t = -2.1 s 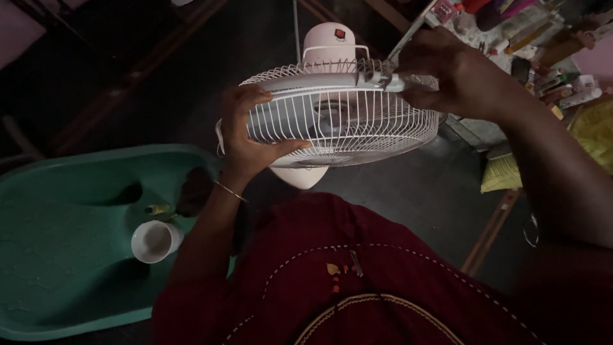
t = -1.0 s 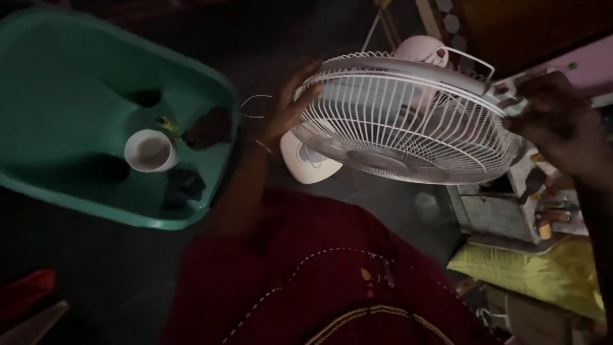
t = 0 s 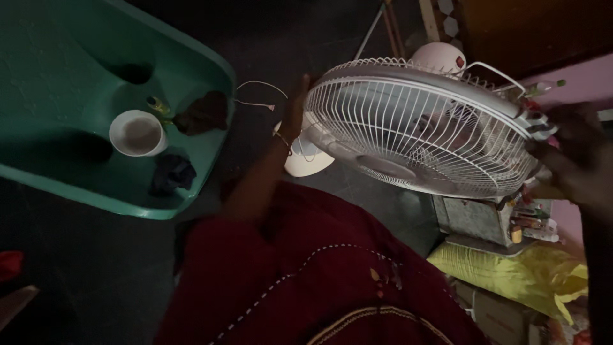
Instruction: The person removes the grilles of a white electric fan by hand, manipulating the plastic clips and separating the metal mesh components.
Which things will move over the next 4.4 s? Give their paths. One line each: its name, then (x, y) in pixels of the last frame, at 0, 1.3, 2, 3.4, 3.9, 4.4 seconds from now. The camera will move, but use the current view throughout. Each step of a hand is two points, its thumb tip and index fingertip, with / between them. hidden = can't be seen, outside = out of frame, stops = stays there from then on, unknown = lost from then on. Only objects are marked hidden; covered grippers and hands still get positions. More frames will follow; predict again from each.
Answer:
left hand: (303, 76)/(324, 78) (315, 115)/(306, 101) (316, 119)/(300, 96) (325, 132)/(294, 98) (323, 132)/(296, 100) (323, 132)/(298, 102)
right hand: (528, 148)/(537, 127) (523, 136)/(535, 109) (523, 138)/(535, 122) (538, 141)/(562, 123) (530, 134)/(547, 129) (533, 141)/(547, 138)

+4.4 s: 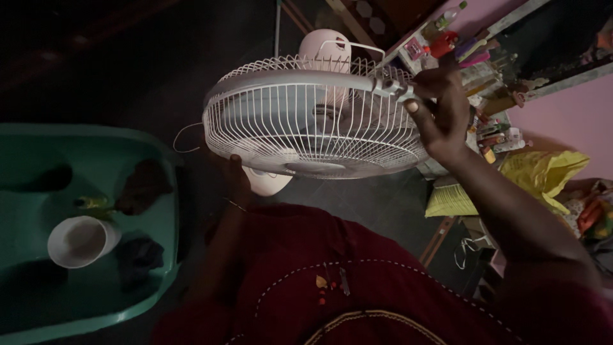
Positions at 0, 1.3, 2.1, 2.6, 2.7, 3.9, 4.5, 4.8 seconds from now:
white wire front fan grille: (316, 132) (319, 134) (317, 140) (309, 129) (300, 128) (313, 134) (302, 154) (309, 170)
left hand: (236, 157)/(206, 135) (243, 139)/(205, 114) (260, 142)/(213, 112) (255, 148)/(208, 114) (254, 147)/(206, 114) (207, 98)/(190, 68) (307, 78)/(321, 57) (301, 65)/(313, 46)
right hand: (407, 103)/(419, 94) (421, 102)/(432, 86) (413, 103)/(435, 78) (398, 121)/(407, 112) (391, 130)/(406, 112) (377, 161)/(407, 141) (341, 182)/(381, 153) (346, 175)/(377, 165)

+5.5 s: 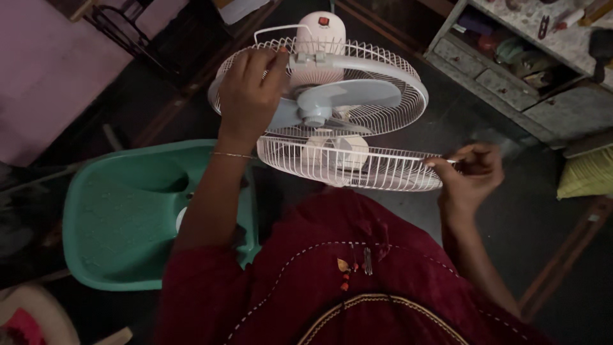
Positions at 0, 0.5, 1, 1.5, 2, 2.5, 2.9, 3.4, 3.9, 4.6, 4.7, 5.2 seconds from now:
white wire front fan grille: (356, 165) (355, 169) (371, 171) (378, 178) (388, 180) (398, 185) (397, 185) (397, 192) (403, 199) (402, 196) (398, 198) (377, 191)
white pedestal fan with rear grille and grey rim: (319, 86) (305, 83) (266, 82) (239, 90) (229, 91) (220, 97) (220, 96) (249, 101) (283, 110) (303, 104) (302, 105) (313, 88)
left hand: (282, 70)/(285, 51) (257, 71)/(260, 50) (339, 88)/(342, 58) (307, 79)/(315, 71) (339, 101)/(346, 84) (333, 106)/(329, 104) (330, 111)/(324, 107) (327, 151)/(330, 144) (317, 138)/(303, 126) (323, 123)/(318, 117) (324, 123)/(319, 117) (264, 132)/(266, 117)
right hand: (431, 156)/(462, 150) (431, 159)/(463, 156) (423, 171)/(455, 172) (430, 179)/(460, 183) (427, 181)/(454, 186) (418, 187)/(444, 191) (415, 187)/(440, 191) (422, 190)/(446, 191) (454, 191)/(461, 193) (462, 196)/(469, 192) (450, 199)/(457, 195) (417, 201)/(432, 195)

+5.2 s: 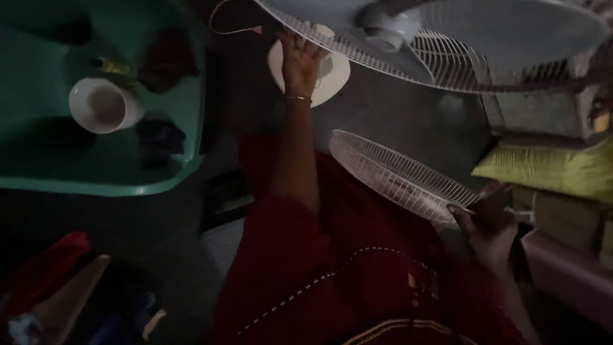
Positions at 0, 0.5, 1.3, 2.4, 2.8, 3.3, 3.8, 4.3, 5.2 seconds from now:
white wire front fan grille: (407, 179) (391, 183) (383, 182) (387, 182) (382, 181) (381, 169) (377, 177) stops
white pedestal fan with rear grille and grey rim: (402, 29) (447, 17) (436, 23) (389, 37) (382, 38) (371, 39) (345, 39) (336, 41) (321, 40)
left hand: (290, 39)/(298, 20) (296, 13)/(306, 5) (298, 21)/(295, 19) (309, 63)/(302, 48) (306, 52)/(303, 47) (324, 56)/(321, 48) (353, 74)/(345, 55) (367, 77)/(361, 63) (375, 75)/(374, 76)
right hand: (449, 208)/(463, 208) (439, 209)/(449, 211) (427, 207)/(442, 209) (425, 209)/(436, 213) (423, 201)/(438, 212) (422, 195)/(432, 199) (414, 196)/(426, 204) (417, 197)/(425, 205) (409, 196)/(417, 207)

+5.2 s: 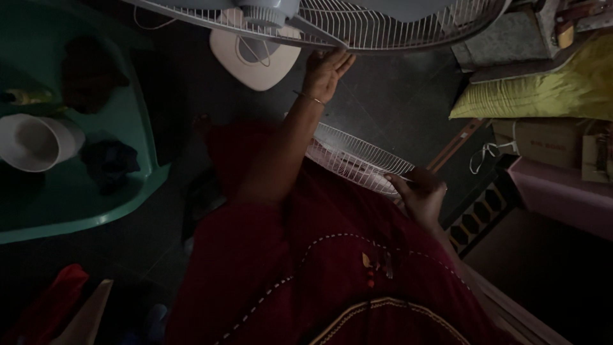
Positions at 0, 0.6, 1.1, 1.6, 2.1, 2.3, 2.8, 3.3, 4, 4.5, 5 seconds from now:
white wire front fan grille: (356, 161) (361, 158) (364, 158) (355, 155) (341, 147) (329, 145) (327, 100) (329, 102) (364, 93) (361, 85) (353, 87)
white pedestal fan with rear grille and grey rim: (283, 14) (285, 2) outside outside (392, 25) (392, 25) (392, 25) (392, 25) (392, 25) (472, 49) (450, 53)
left hand: (344, 48)/(344, 49) (352, 51)/(354, 53) (365, 78)/(360, 72) outside outside (205, 28)/(196, 7) (186, 76)/(189, 49) (225, 109)/(184, 14) (264, 94)/outside (265, 88)/outside (249, 84)/(212, 0)
right hand: (388, 174)/(398, 184) (386, 173)/(396, 178) (387, 169)/(399, 175) (382, 162)/(394, 167) (385, 152)/(394, 163) (398, 149)/(406, 164) (451, 114)/(439, 133) (446, 143)/(425, 119) (429, 155)/(441, 126) (407, 143)/(437, 126) (410, 140)/(444, 121)

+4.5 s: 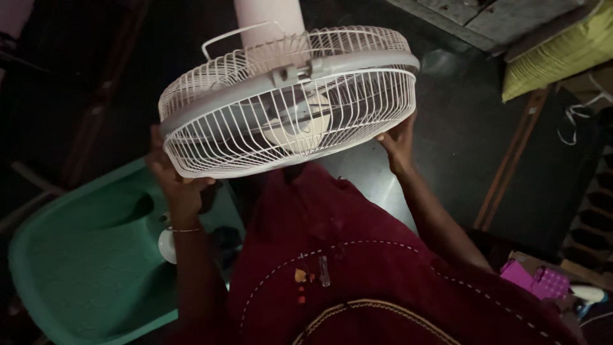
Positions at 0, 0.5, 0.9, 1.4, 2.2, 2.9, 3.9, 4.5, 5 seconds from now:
white pedestal fan with rear grille and grey rim: (284, 75) (293, 78) (303, 77) (302, 75) (278, 71) (272, 72) (268, 69) (268, 67) (276, 63)
left hand: (216, 180)/(162, 140) (217, 179)/(164, 149) (218, 180)/(166, 147) (223, 179)/(162, 147) (215, 175)/(142, 127) (228, 179)/(135, 120) (223, 176)/(132, 128) (222, 178)/(141, 136) (222, 177)/(137, 140)
right hand: (377, 134)/(407, 96) (374, 131)/(407, 88) (376, 134)/(414, 91) (377, 133)/(412, 93) (370, 126)/(400, 91) (358, 142)/(415, 108) (352, 141)/(409, 105) (357, 136)/(416, 99) (348, 119)/(328, 114)

